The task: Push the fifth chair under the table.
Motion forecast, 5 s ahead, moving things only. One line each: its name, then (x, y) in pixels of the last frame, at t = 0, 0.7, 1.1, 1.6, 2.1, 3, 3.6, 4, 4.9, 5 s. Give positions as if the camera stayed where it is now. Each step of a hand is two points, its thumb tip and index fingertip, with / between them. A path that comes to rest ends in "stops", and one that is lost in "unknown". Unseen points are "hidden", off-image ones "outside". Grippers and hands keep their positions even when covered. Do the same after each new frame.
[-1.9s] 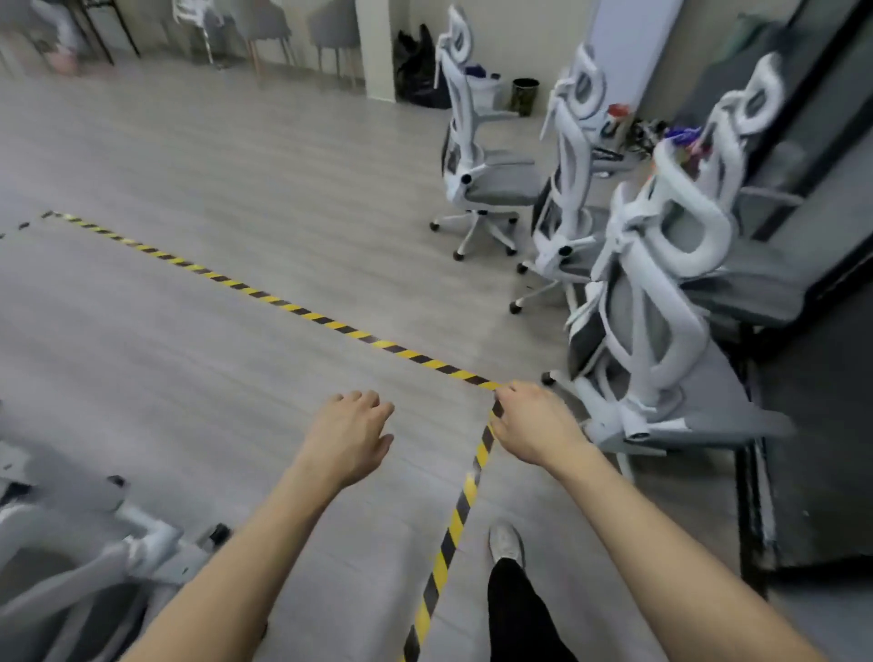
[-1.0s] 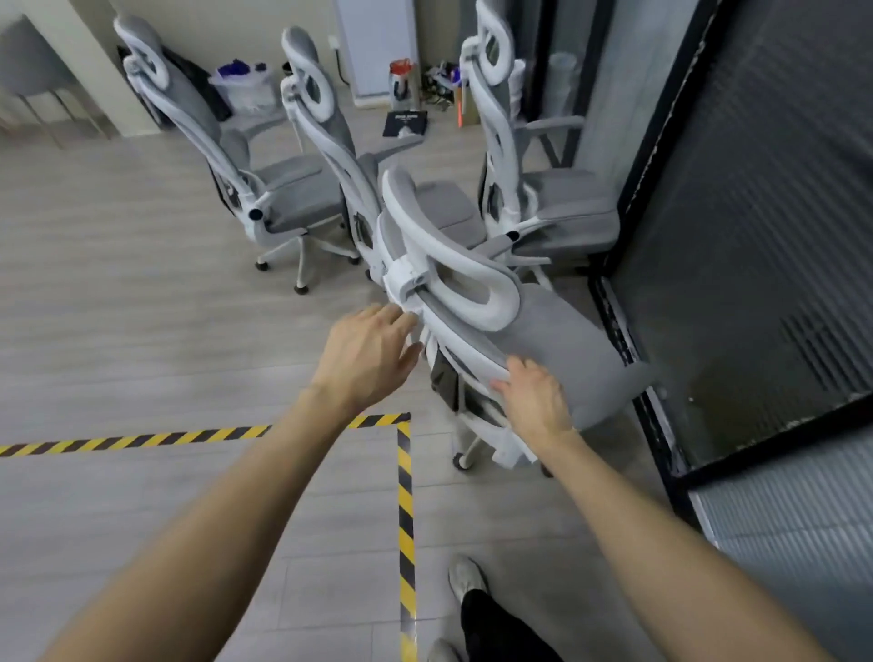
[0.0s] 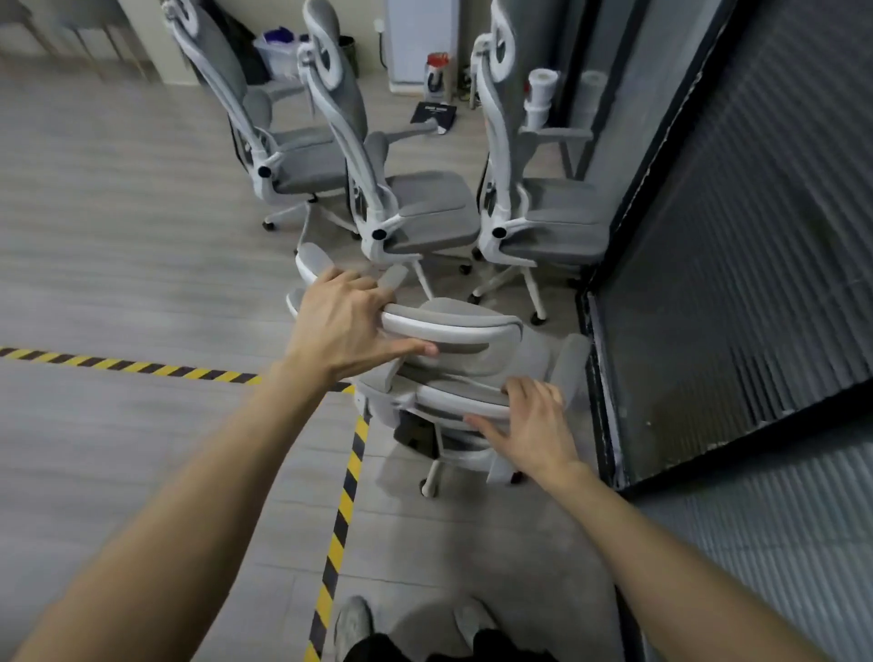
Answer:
white and grey mesh office chair: (443, 382) (328, 430) (235, 451) (114, 450) outside outside outside outside outside outside
left hand: (438, 347)/(380, 318) (287, 373)/(239, 375) (141, 366)/(86, 403) outside outside outside outside outside outside outside
right hand: (468, 413)/(508, 400) (381, 403)/(401, 367) (260, 392)/(287, 349) (102, 369)/(127, 330) outside outside outside outside outside outside

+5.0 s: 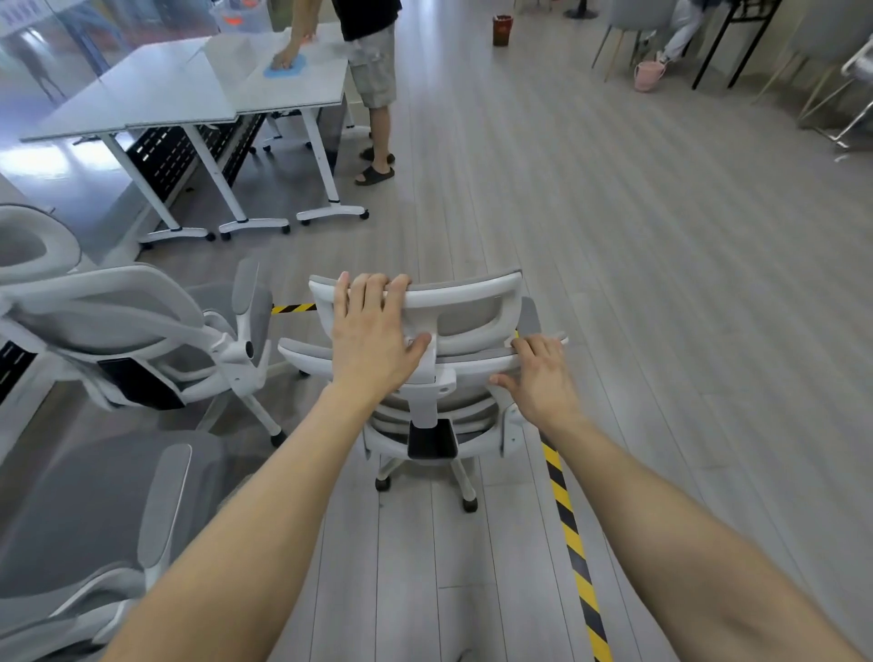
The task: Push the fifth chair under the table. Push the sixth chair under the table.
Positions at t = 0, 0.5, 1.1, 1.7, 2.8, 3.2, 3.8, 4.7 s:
white and grey mesh office chair: (430, 382) (418, 331) stops
left hand: (428, 331)/(401, 284) (460, 374)/(453, 335) outside unknown
right hand: (492, 378)/(517, 355) (561, 399)/(574, 378) outside unknown

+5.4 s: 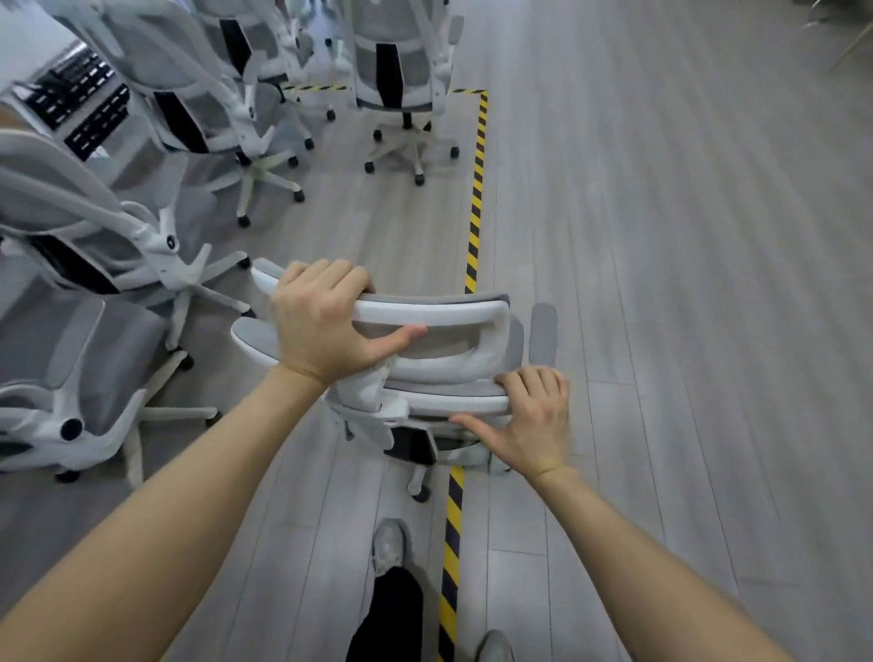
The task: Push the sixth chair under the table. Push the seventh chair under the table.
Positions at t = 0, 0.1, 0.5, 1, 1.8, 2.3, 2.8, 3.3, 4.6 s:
white and grey mesh office chair: (416, 393) (394, 371) (326, 268) (314, 165) (326, 62) (330, 37) (330, 30) (331, 35) hidden
left hand: (418, 311)/(357, 303) (395, 292)/(336, 285) (335, 195)/(286, 191) (315, 95)/(275, 93) outside outside outside outside (757, 508)/(806, 513)
right hand: (456, 410)/(504, 392) (437, 391)/(483, 373) (377, 292)/(418, 278) (354, 186)/(390, 181) (356, 72)/(384, 77) (362, 48)/(389, 53) (365, 42)/(391, 45) (365, 40)/(392, 42) outside

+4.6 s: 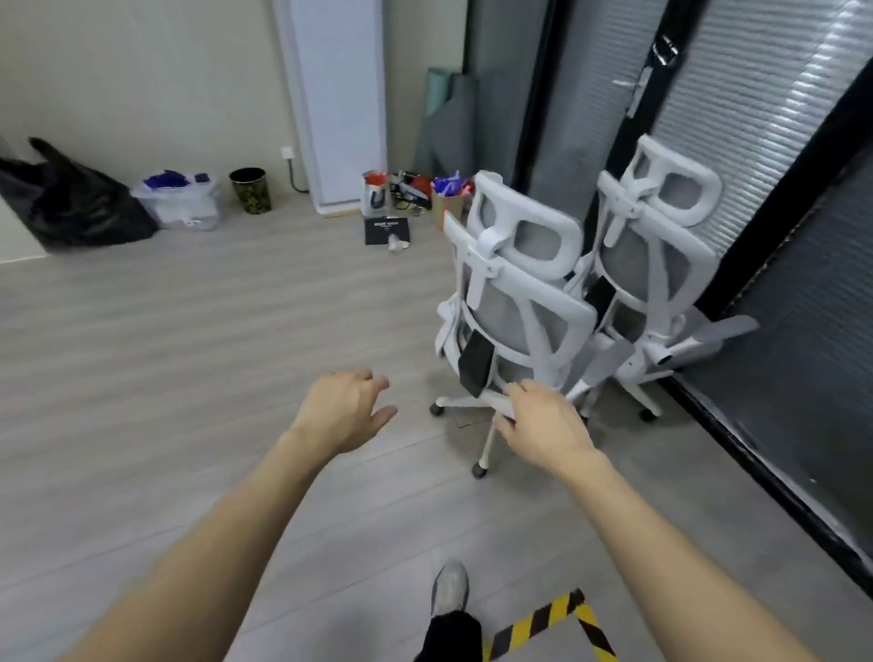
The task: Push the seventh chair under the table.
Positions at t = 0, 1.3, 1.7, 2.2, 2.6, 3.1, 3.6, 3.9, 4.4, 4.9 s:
white and grey mesh office chair: (518, 314) (590, 287) (668, 326) (806, 429) outside outside outside outside outside hidden
left hand: (400, 404)/(388, 379) (584, 247)/(536, 245) (670, 278)/(596, 288) (759, 352)/(714, 395) outside outside outside outside unknown
right hand: (498, 414)/(511, 402) (584, 328)/(595, 327) (648, 351)/(648, 335) (728, 411)/(691, 378) (840, 495)/(751, 454) outside/(832, 555) outside/(847, 651) outside outside outside

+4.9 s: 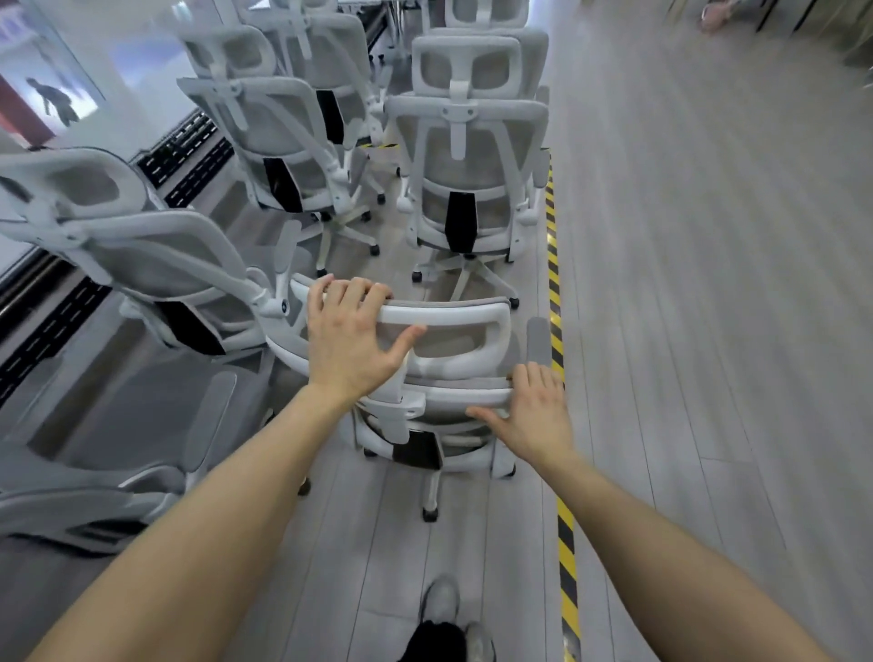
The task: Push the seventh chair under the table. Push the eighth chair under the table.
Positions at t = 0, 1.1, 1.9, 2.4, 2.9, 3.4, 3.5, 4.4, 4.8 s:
white and grey mesh office chair: (423, 400) (450, 311) (450, 302) (458, 324) stops
left hand: (418, 319)/(385, 305) (463, 199)/(435, 192) (483, 202)/(469, 183) (840, 555)/(844, 520) unknown
right hand: (470, 405)/(516, 391) (496, 279)/(527, 271) (527, 282)/(538, 263) outside unknown

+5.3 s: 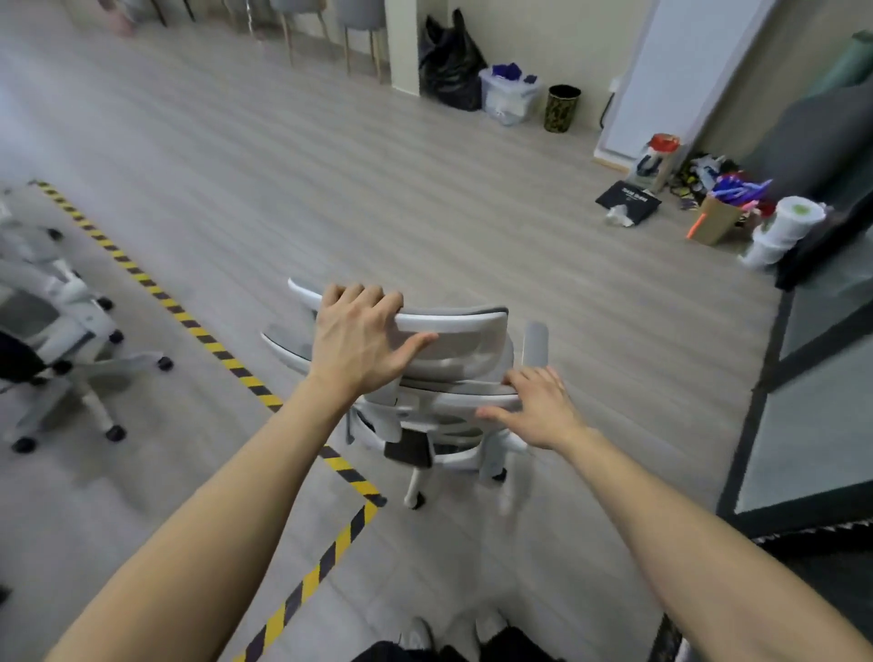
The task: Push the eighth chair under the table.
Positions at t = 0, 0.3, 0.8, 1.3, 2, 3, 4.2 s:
white and grey mesh office chair: (416, 396) (360, 432) (271, 541) (160, 592) outside outside outside
left hand: (431, 329)/(385, 320) (359, 373)/(305, 377) (229, 488)/(160, 534) (48, 529)/outside outside outside outside
right hand: (473, 406)/(504, 394) (425, 428)/(448, 397) (344, 494)/(349, 449) (221, 543)/(248, 478) (50, 461)/(98, 414) (2, 342)/(47, 315) outside

